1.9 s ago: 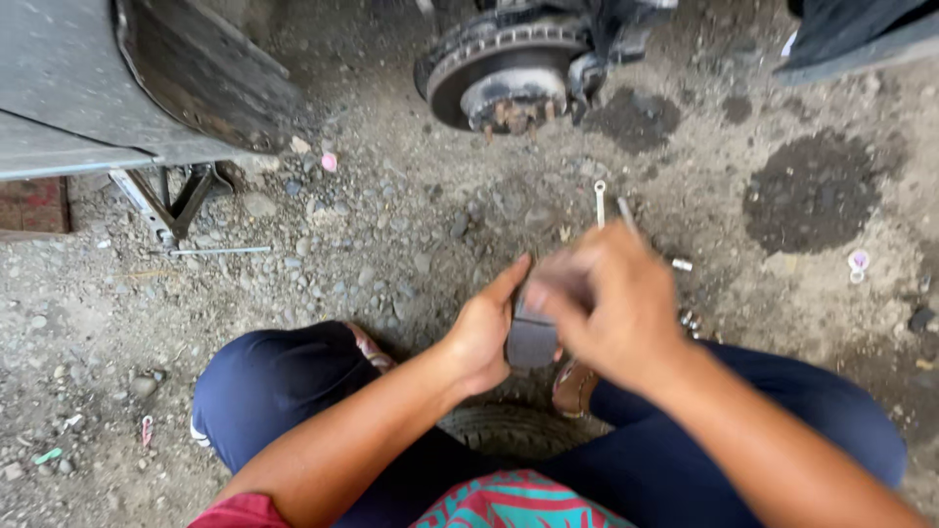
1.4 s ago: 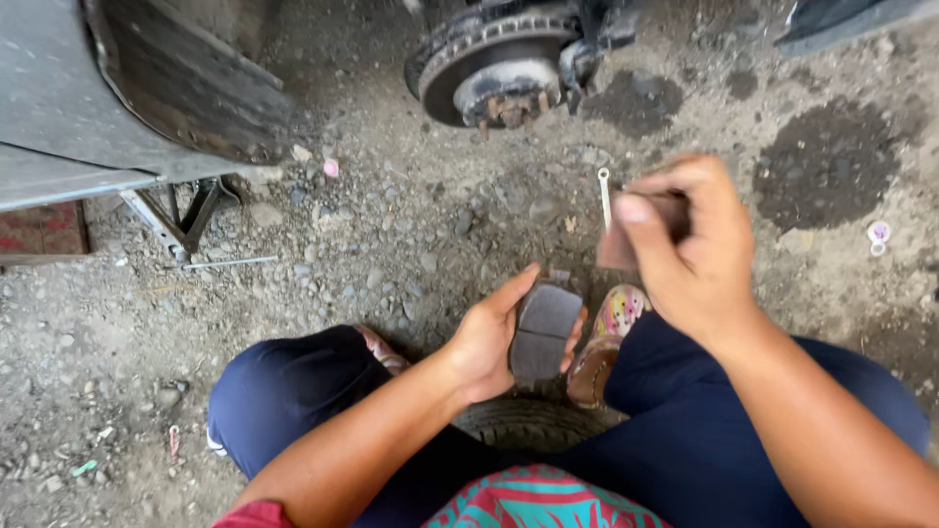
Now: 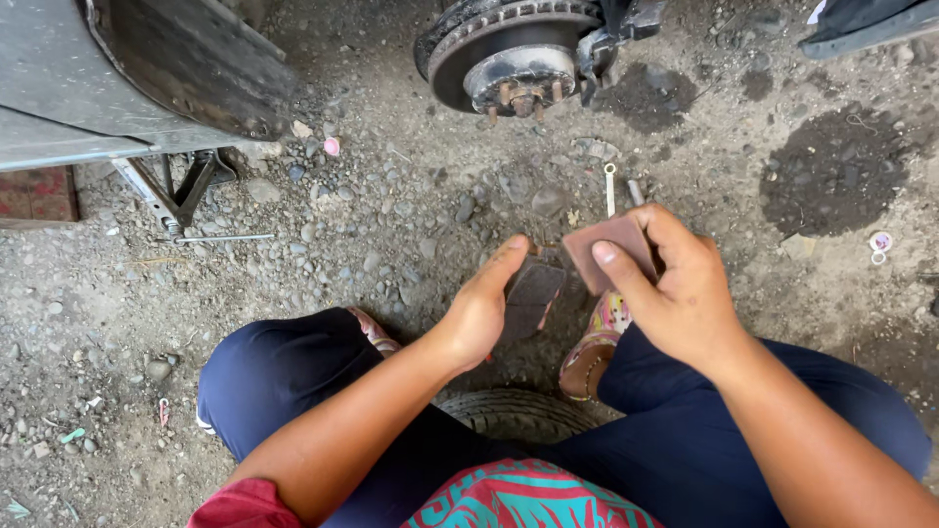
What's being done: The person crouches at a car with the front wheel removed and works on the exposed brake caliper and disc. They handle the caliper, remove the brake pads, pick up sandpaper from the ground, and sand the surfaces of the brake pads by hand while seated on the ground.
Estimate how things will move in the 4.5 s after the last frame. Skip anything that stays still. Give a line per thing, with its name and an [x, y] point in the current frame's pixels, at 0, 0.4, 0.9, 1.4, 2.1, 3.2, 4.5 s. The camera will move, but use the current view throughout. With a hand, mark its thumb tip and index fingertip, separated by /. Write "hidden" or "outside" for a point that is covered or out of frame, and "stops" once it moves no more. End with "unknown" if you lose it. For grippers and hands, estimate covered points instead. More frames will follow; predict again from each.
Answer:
dark gray brake pad: [531, 296] [518, 278] [519, 275] [519, 263] [511, 254] [527, 264] [525, 257]
folded reddish-brown sandpaper: [610, 252] [595, 252] [569, 281] [565, 290] [581, 258] [558, 298] [566, 271]
left hand: [512, 245]/[544, 268] [500, 235]/[526, 257] [499, 227]/[520, 251] [495, 230]/[520, 247] [488, 233]/[512, 245] [499, 246]/[522, 253] [502, 242]/[522, 244]
right hand: [604, 251]/[611, 246] [603, 262]/[609, 244] [581, 285]/[559, 258] [576, 284]/[557, 261] [576, 262]/[560, 246] [561, 301]/[553, 279] [572, 279]/[563, 259]

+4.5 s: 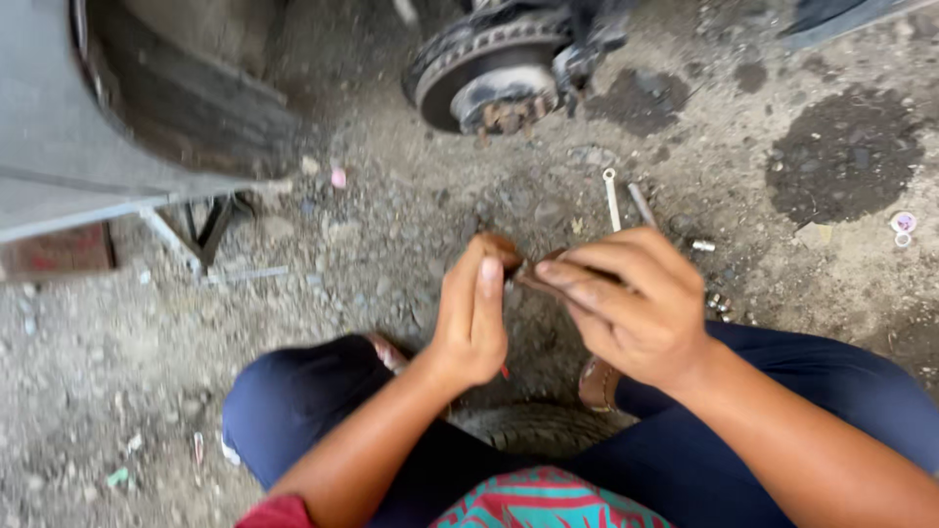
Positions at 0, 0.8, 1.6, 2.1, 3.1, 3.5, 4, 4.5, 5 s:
dark gray brake pad: [514, 273] [509, 279] [510, 274] [511, 273] [516, 300] [513, 297] [505, 286] [511, 292] [503, 288]
folded reddish-brown sandpaper: [552, 283] [552, 283] [539, 282] [539, 297] [571, 266] [591, 242] [537, 303] [528, 313] [533, 302]
left hand: [488, 260]/[511, 260] [479, 259]/[506, 264] [478, 253]/[505, 262] [481, 255]/[507, 260] [489, 241]/[537, 269] [486, 239]/[532, 272] [497, 240]/[506, 247] [498, 244]/[524, 240] [488, 241]/[512, 239]
right hand: [560, 290]/[545, 272] [554, 288]/[561, 285] [552, 281]/[538, 274] [547, 294]/[537, 284] [541, 269]/[566, 253] [553, 246]/[587, 244] [545, 309]/[542, 299] [535, 316]/[526, 300] [536, 306]/[530, 297]

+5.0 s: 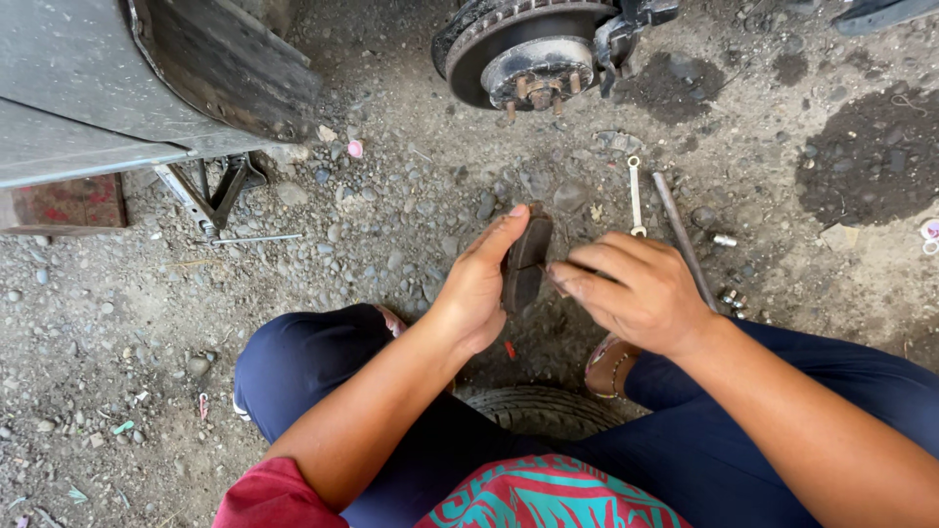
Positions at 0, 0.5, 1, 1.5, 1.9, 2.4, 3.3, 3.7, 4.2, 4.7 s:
dark gray brake pad: [527, 264] [521, 259] [516, 256] [529, 265] [523, 258] [531, 260] [516, 258] [531, 261] [509, 252] [528, 264]
folded reddish-brown sandpaper: [560, 279] [558, 267] [557, 259] [551, 290] [557, 270] [542, 283] [552, 272] [543, 288] [548, 267] [547, 282]
left hand: [515, 213]/[539, 214] [512, 210]/[532, 216] [500, 200]/[530, 219] [516, 212]/[552, 224] [510, 202]/[537, 214] [517, 212]/[550, 223] [504, 204]/[528, 208] [519, 213]/[539, 218] [487, 203]/[522, 210] [513, 213]/[535, 216]
right hand: [563, 283]/[558, 273] [563, 278]/[553, 266] [567, 271]/[558, 260] [559, 293]/[543, 269] [566, 275]/[559, 255] [561, 295]/[554, 273] [570, 277]/[564, 258] [567, 303]/[549, 272] [565, 281]/[558, 268] [560, 290]/[548, 272]

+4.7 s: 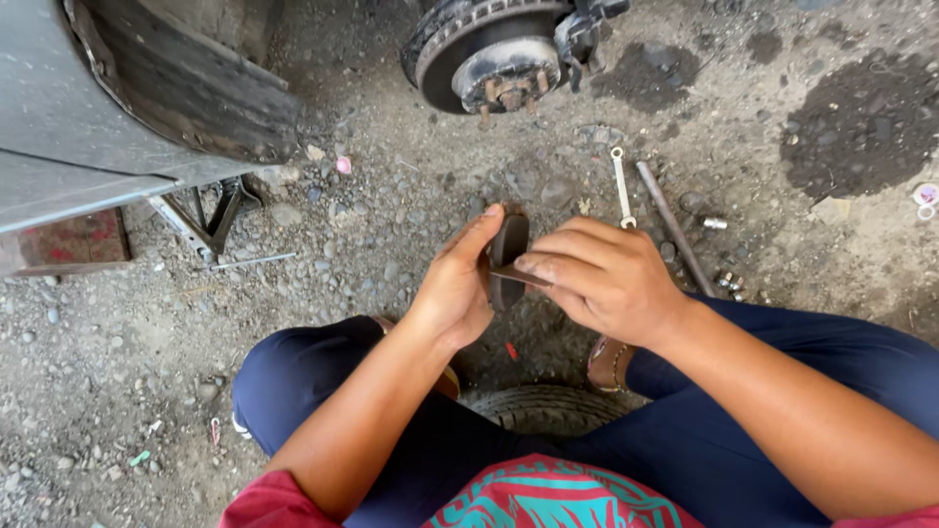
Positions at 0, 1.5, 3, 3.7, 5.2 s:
dark gray brake pad: [509, 261] [469, 241] [513, 282] [523, 261] [506, 257]
folded reddish-brown sandpaper: [524, 276] [556, 240] [678, 195] [543, 292] [611, 227]
left hand: [489, 212]/[511, 213] [441, 190]/[481, 189] [474, 229]/[526, 215] [493, 208]/[544, 203] [499, 236]/[489, 215]
right hand: [538, 283]/[523, 266] [564, 246]/[559, 233] [663, 186]/[675, 180] [554, 304]/[547, 273] [604, 223]/[607, 213]

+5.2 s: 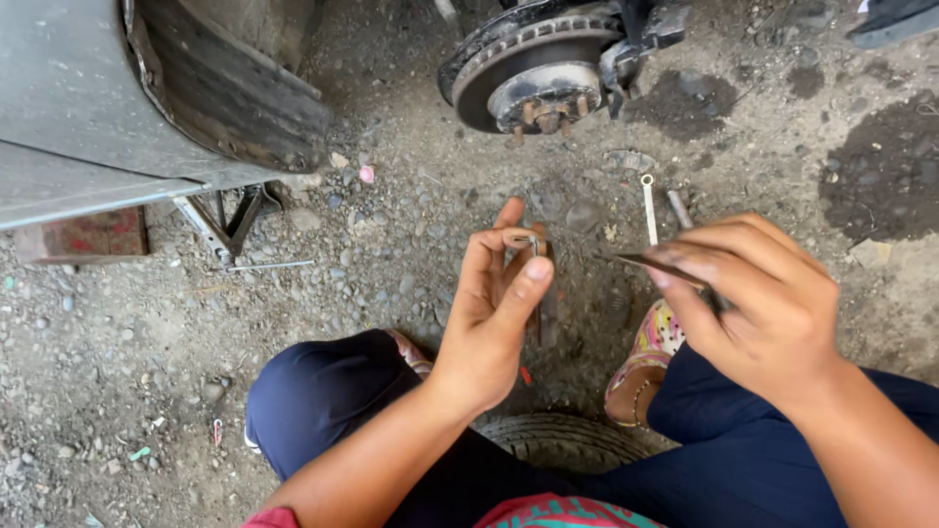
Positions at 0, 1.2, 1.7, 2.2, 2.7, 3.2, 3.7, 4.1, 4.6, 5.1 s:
dark gray brake pad: [543, 290] [537, 277] [528, 272] [525, 271] [536, 279] [531, 276] [528, 279] [563, 311] [565, 310] [557, 305]
folded reddish-brown sandpaper: [660, 268] [603, 318] [586, 324] [583, 320] [586, 313] [590, 311] [586, 319] [622, 290] [614, 306] [609, 322]
left hand: [538, 268]/[527, 245] [520, 246]/[513, 229] [501, 235]/[499, 223] [493, 229]/[497, 227] [515, 241]/[514, 239] [500, 231]/[504, 239] [495, 233]/[500, 237] [552, 266]/[547, 255] [562, 290]/[549, 265] [547, 273]/[539, 255]
right hand: [653, 264]/[658, 254] [577, 315]/[582, 310] [564, 329]/[593, 326] [562, 322]/[568, 311] [566, 304]/[574, 292] [572, 315]/[590, 305] [567, 324]/[576, 317] [602, 274]/[606, 259] [595, 289]/[598, 276] [586, 308]/[598, 301]

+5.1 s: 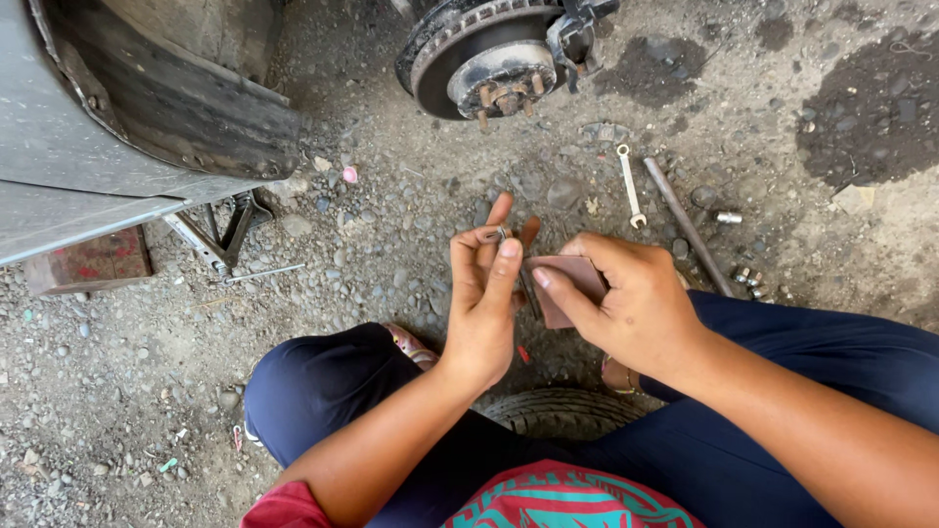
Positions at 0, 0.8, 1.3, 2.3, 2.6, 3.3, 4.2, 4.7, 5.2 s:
dark gray brake pad: [521, 279] [522, 277] [550, 297] [523, 276] [545, 297] [539, 293] [553, 285] [534, 287] [529, 277]
folded reddish-brown sandpaper: [566, 289] [565, 294] [584, 239] [575, 291] [573, 267] [566, 271] [601, 238] [577, 289] [607, 272]
left hand: [507, 249]/[500, 232] [502, 252]/[497, 235] [535, 268]/[520, 248] [500, 246]/[495, 235] [532, 268]/[520, 254] [521, 266]/[514, 246] [557, 292]/[540, 254] [525, 269]/[512, 240] [508, 251]/[502, 230]
right hand: [543, 278]/[555, 270] [541, 288]/[547, 274] [560, 220]/[579, 212] [552, 279]/[555, 266] [551, 249]/[559, 237] [546, 256]/[555, 243] [578, 220]/[591, 216] [553, 277]/[564, 265] [613, 222]/[609, 259]

